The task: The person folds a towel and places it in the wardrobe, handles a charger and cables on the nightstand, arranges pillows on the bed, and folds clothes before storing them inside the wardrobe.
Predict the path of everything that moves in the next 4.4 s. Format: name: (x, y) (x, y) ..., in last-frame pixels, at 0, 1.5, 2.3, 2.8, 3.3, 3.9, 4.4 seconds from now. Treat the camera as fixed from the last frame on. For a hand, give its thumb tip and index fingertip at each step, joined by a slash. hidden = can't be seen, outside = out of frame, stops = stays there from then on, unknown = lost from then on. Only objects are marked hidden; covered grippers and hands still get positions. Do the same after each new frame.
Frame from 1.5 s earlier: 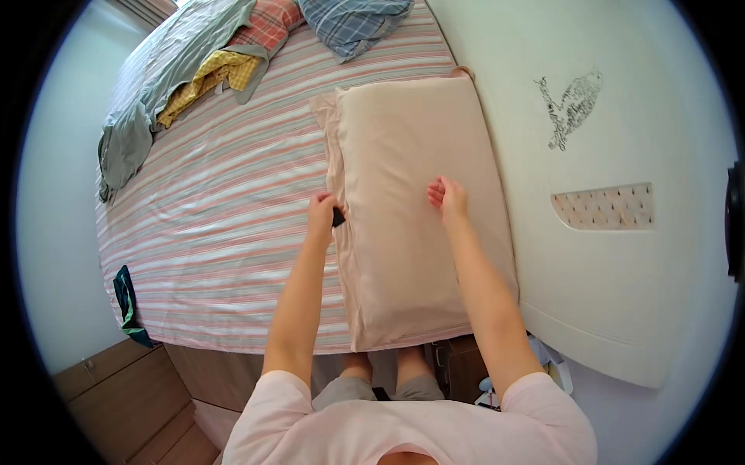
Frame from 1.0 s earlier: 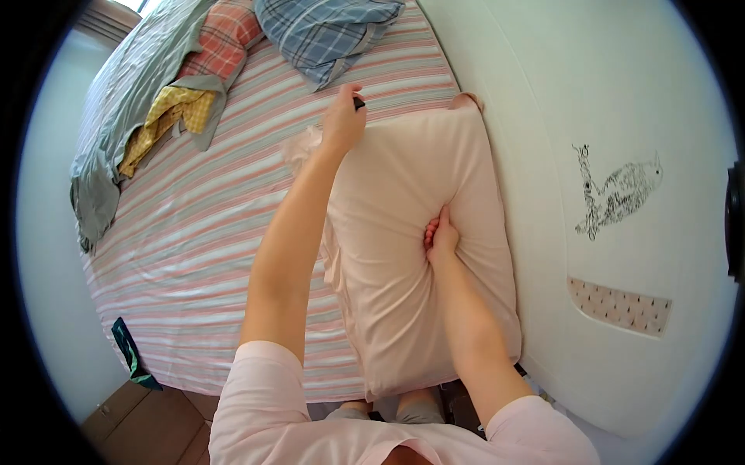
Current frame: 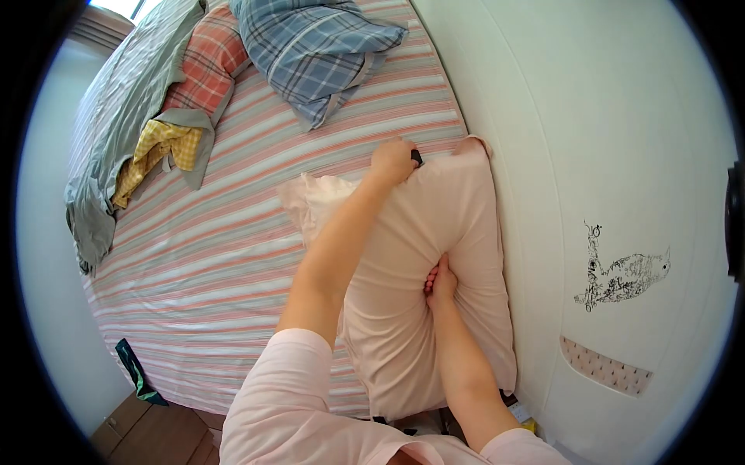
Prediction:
blue plaid pillow: (312, 53) (312, 53) (291, 48) (257, 331) (267, 319) (286, 381) (326, 382)
left hand: (414, 164)/(413, 150) (422, 167)/(427, 158) (236, 123)/(231, 122) (235, 429)/(230, 424) (262, 361)/(234, 355) (215, 388)/(232, 374) (257, 367)/(244, 354)
right hand: (445, 253)/(437, 272) (445, 253)/(437, 271) (445, 252)/(437, 272) (445, 250)/(438, 269) (324, 350)/(334, 334) outside/(304, 462) (377, 420)/(386, 410)

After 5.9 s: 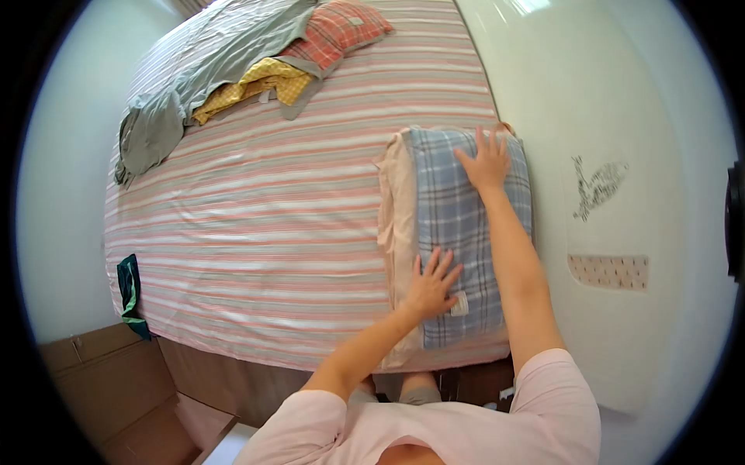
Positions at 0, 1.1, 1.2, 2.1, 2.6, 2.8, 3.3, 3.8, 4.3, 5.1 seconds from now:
red plaid pillow: (335, 31) (335, 31) (335, 31) (335, 31) (353, 49) (356, 89) (318, 251) (310, 276) (497, 245) (485, 226)
left hand: (456, 297)/(460, 267) (352, 98)/(339, 83) (353, 92)/(344, 81) (307, 84)/(303, 84) (346, 99)/(340, 102) (299, 168)/(303, 176) (270, 319)/(262, 317) (256, 292)/(250, 276) (511, 148)/(505, 86) (459, 153)/(457, 150)
right hand: (462, 150)/(483, 128) (446, 170)/(463, 151) (445, 171)/(463, 152) (446, 171)/(464, 154) (446, 171)/(463, 151) (447, 172)/(462, 151) (438, 165)/(452, 147) (373, 276)/(381, 250) (513, 364)/(537, 335) (485, 185)/(507, 162)

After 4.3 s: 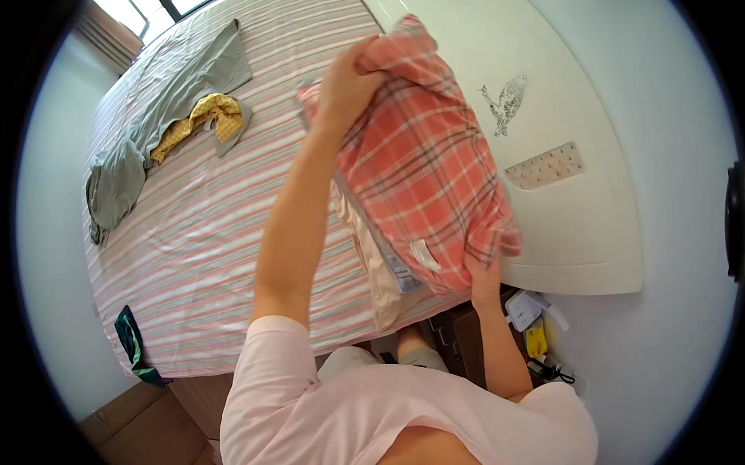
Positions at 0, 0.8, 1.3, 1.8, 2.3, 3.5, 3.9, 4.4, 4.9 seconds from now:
left hand: (383, 79)/(371, 43) (373, 111)/(371, 110) (384, 99)/(392, 97) (394, 107)/(391, 105) (395, 105)/(383, 110) (391, 101)/(395, 101) (393, 101)/(396, 99) (260, 141)/(251, 133) (257, 149)/(247, 143)
right hand: (470, 256)/(487, 231) (404, 131)/(417, 108) (406, 130)/(415, 110) stops

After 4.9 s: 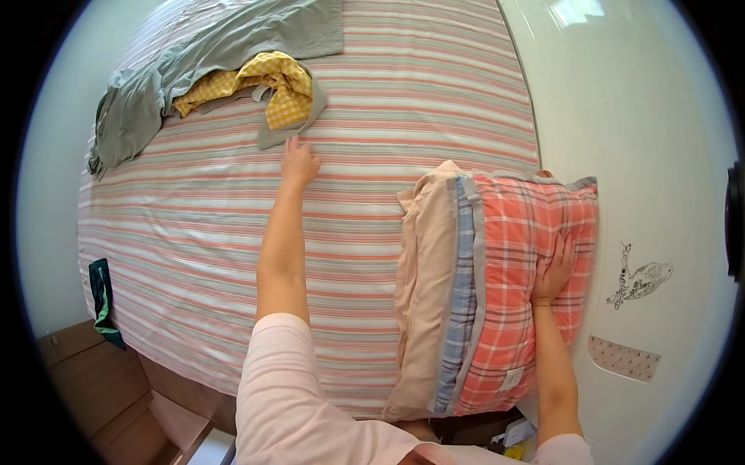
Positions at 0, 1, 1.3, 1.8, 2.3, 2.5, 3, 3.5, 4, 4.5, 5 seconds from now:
gray and yellow checked blanket: (204, 64) (198, 107) (174, 177) (192, 246) (198, 255) (197, 296) (197, 288) (213, 258) (192, 240) stops
dark green shorts with lime stripes: (104, 303) (104, 303) (104, 303) (104, 303) (104, 303) (104, 303) (104, 303) (104, 303) (101, 297) (104, 302) (85, 339)
purple-gray shirt: hidden hidden hidden hidden (133, 348) (133, 348) (133, 348) (133, 348) (126, 353) (119, 361) (109, 370)
left hand: (318, 160)/(306, 144) (309, 311)/(312, 309) (326, 433)/(331, 427) outside (199, 429)/(203, 422) (207, 424)/(211, 418) (213, 433)/(218, 430) (161, 389)/(157, 383) (104, 336)/(94, 336) (101, 340)/(99, 337) unknown
right hand: (541, 255)/(560, 235) (542, 253)/(562, 234) (507, 287)/(522, 264) (306, 367)/(299, 356) (359, 418)/(364, 413) (332, 420)/(337, 412) (246, 411)/(251, 381) (267, 393)/(274, 389) (171, 394)/(176, 391) (193, 403)/(198, 402) (118, 394)/(122, 381)

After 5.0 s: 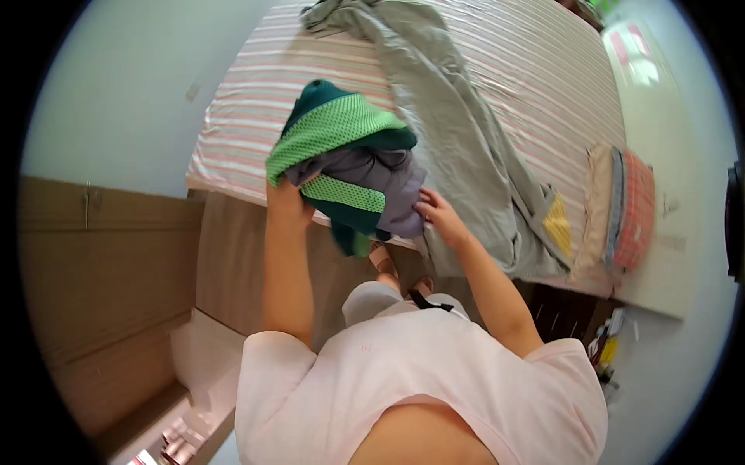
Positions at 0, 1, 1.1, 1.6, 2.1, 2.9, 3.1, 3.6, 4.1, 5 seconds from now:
dark green shorts with lime stripes: (338, 134) (590, 319) (573, 364) outside (552, 420) (615, 276) (605, 274) (612, 269) (616, 287) (601, 289)
purple-gray shirt: (375, 184) (571, 308) (552, 351) (531, 362) (511, 372) (502, 199) stops
left hand: (311, 161)/(302, 137) (637, 328)/(643, 323) (609, 371)/(622, 368) outside (587, 390)/(589, 390) (591, 306)/(634, 278) (618, 269)/(623, 252) (659, 257)/(677, 241) (685, 253)/(693, 256) (634, 222)/(622, 231)
right hand: (420, 204)/(422, 193) (577, 345)/(577, 334) (559, 374)/(560, 361) outside (511, 455)/(514, 446) (651, 268)/(642, 263) (657, 271)/(650, 265) (661, 298)/(661, 291) (640, 312)/(647, 302) (649, 302)/(641, 297)

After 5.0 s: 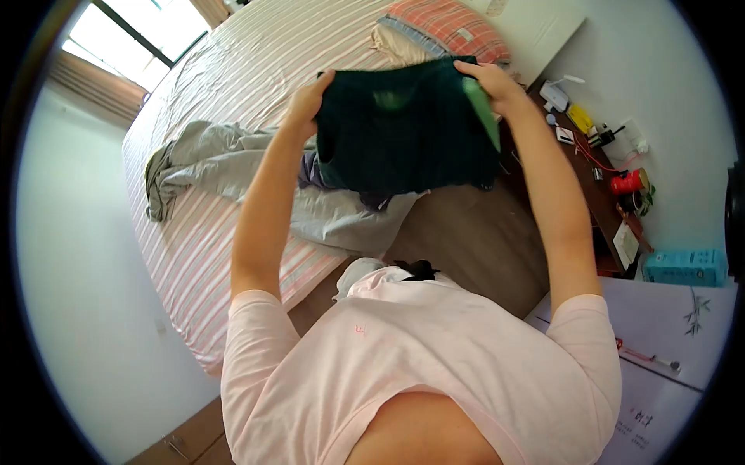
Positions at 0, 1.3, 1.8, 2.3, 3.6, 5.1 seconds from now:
dark green shorts with lime stripes: (405, 126) (227, 166) (268, 205) stops
purple-gray shirt: (314, 172) (314, 172) (314, 172) (345, 169) (369, 154) (347, 150)
left hand: (332, 73)/(345, 86) (247, 231)/(250, 217) (249, 215)/(245, 214) (320, 211)/(321, 209) (372, 104)/(354, 76) (334, 86)/(346, 92)
right hand: (456, 65)/(451, 73) (272, 203)/(270, 199) (300, 179)/(303, 177) (391, 164)/(392, 166) (399, 92)/(387, 101) (368, 98)/(370, 97)

